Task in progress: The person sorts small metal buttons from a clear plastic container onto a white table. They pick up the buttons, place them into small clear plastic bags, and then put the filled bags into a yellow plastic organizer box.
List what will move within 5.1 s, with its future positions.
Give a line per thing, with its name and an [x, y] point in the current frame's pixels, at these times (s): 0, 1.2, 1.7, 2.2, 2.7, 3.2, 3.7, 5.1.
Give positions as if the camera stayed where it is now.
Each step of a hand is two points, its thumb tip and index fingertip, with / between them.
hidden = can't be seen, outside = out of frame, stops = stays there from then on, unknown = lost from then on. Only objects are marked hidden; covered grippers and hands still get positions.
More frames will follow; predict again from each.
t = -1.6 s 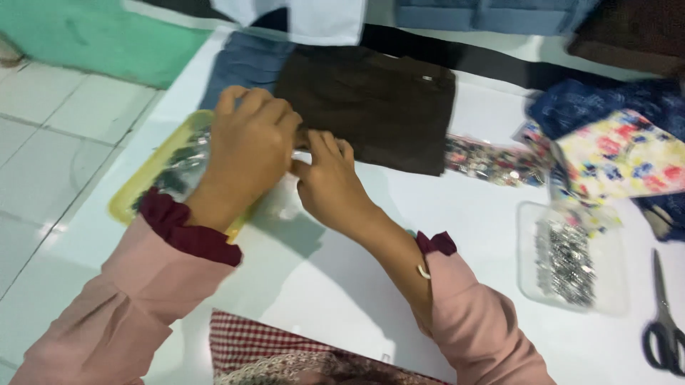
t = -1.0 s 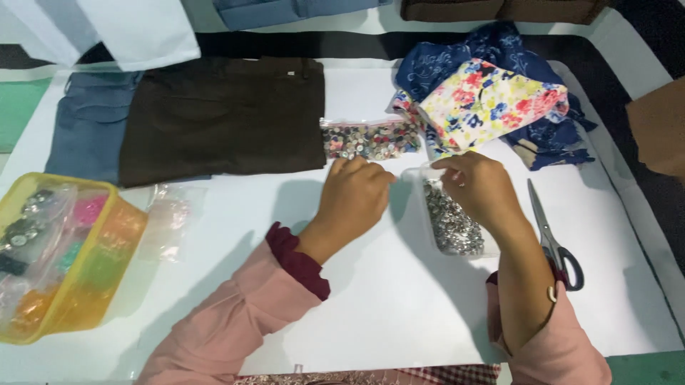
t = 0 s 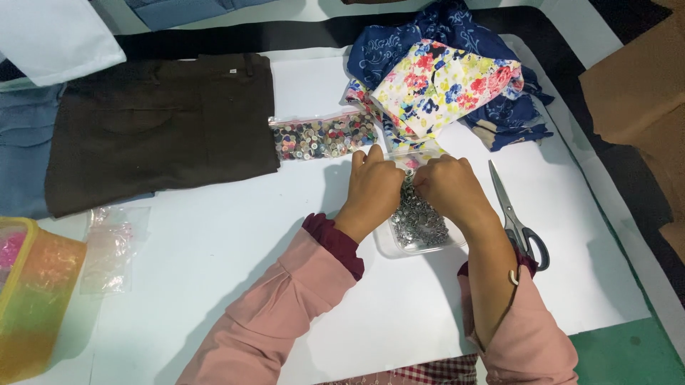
left hand: [394, 185]/[394, 190] [298, 219]/[304, 214] [294, 223]/[300, 219] [297, 218]/[303, 212] [398, 205]/[402, 201] [403, 191]/[403, 193] [401, 196]/[403, 200] [303, 224]/[297, 217]
right hand: [422, 186]/[416, 184] [317, 224]/[313, 221] [319, 221]/[316, 217] [332, 212]/[327, 202] [435, 187]/[425, 176] [433, 190]/[425, 184] [431, 192]/[425, 189] [355, 192]/[349, 189]

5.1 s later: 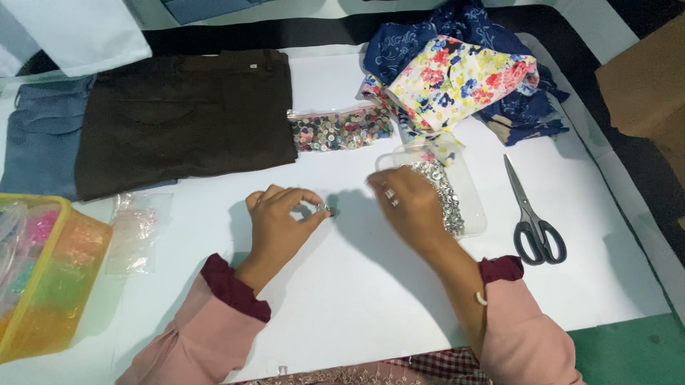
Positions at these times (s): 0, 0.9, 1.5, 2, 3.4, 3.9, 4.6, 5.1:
small metal button: [391, 196] [332, 210] hidden hidden hidden hidden hidden hidden
small metal button: hidden hidden hidden hidden [417, 166] [313, 199] [317, 217] [318, 223]
small metal button: hidden hidden hidden hidden hidden [354, 201] [330, 211] [329, 211]
left hand: [322, 212]/[317, 205] [323, 222]/[317, 207] [360, 201]/[363, 189] [410, 180]/[416, 179] [408, 171]/[417, 165] [316, 212]/[316, 192] [309, 225]/[311, 218] [314, 230]/[316, 222]
right hand: [375, 181]/[369, 178] [344, 214]/[336, 202] [445, 167]/[438, 155] [445, 182]/[438, 176] [435, 158]/[440, 155] [355, 205]/[350, 199] [343, 218]/[337, 215] [340, 220]/[334, 217]

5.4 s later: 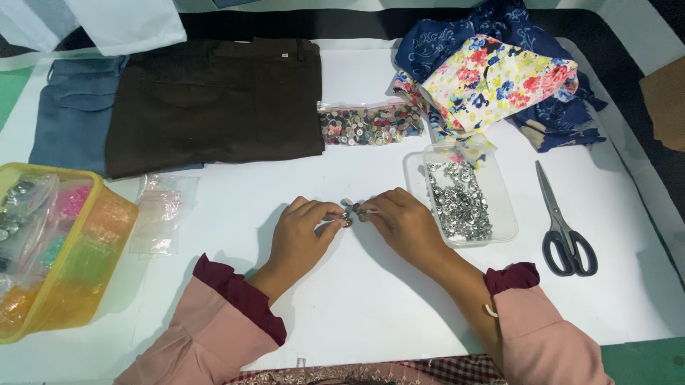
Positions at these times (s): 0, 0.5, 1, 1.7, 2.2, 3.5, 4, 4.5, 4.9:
small metal button: hidden hidden hidden hidden [450, 165] [345, 217] [347, 224] hidden hidden
small metal button: hidden hidden hidden hidden [469, 169] [361, 216] [357, 220] hidden hidden
left hand: [339, 221]/[341, 213] [335, 202]/[339, 191] [432, 194]/[439, 183] [431, 179]/[436, 190] [438, 170]/[448, 167] [338, 233]/[343, 229] [340, 229]/[346, 226] [295, 243]/[302, 235] [158, 268]/[146, 247]
right hand: [370, 213]/[365, 206] [434, 168]/[431, 158] [473, 167]/[470, 161] [456, 177]/[459, 174] [461, 166]/[465, 162] [370, 218]/[365, 214] [364, 223]/[361, 220] [337, 237]/[343, 243] [206, 298]/[204, 297]

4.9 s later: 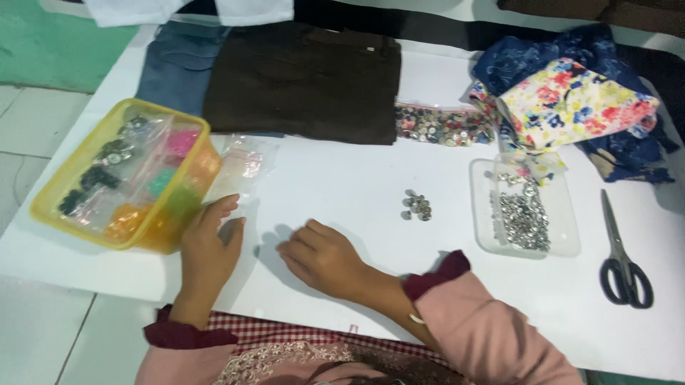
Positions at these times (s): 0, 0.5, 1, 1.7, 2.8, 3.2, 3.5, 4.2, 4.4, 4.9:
small clear plastic bag: [236, 184] [236, 184] [232, 190] [288, 214] [385, 183] [393, 184] [395, 186] [385, 179] stops
left hand: [239, 219]/[234, 198] [232, 228]/[222, 195] [234, 225]/[222, 193] [287, 234]/[296, 230] [377, 177]/[376, 187] [398, 200]/[392, 183] [402, 198]/[409, 170] [394, 186]/[386, 159] [396, 190]/[388, 161] [397, 192]/[389, 161]
right hand: [284, 252]/[284, 250] [244, 204]/[238, 197] [243, 198]/[238, 196] [310, 190]/[306, 187] [399, 186]/[395, 182] [404, 182]/[398, 176] [402, 185]/[398, 178] [408, 204]/[408, 187] [406, 203]/[407, 189] [414, 186]/[409, 180]

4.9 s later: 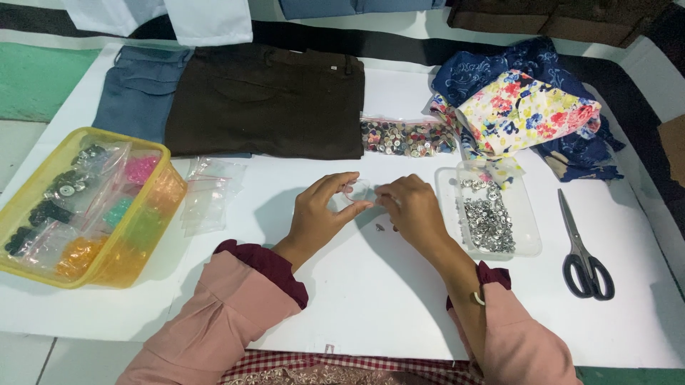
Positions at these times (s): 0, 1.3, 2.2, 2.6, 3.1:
small metal button: hidden hidden [379, 189] [367, 196] hidden
left hand: [367, 203]/[356, 174] [373, 211]/[364, 170] stops
right hand: [384, 196]/[379, 191] [396, 211]/[398, 201] [385, 198]/[384, 187] [371, 204]/[371, 191] [409, 218]/[392, 209]

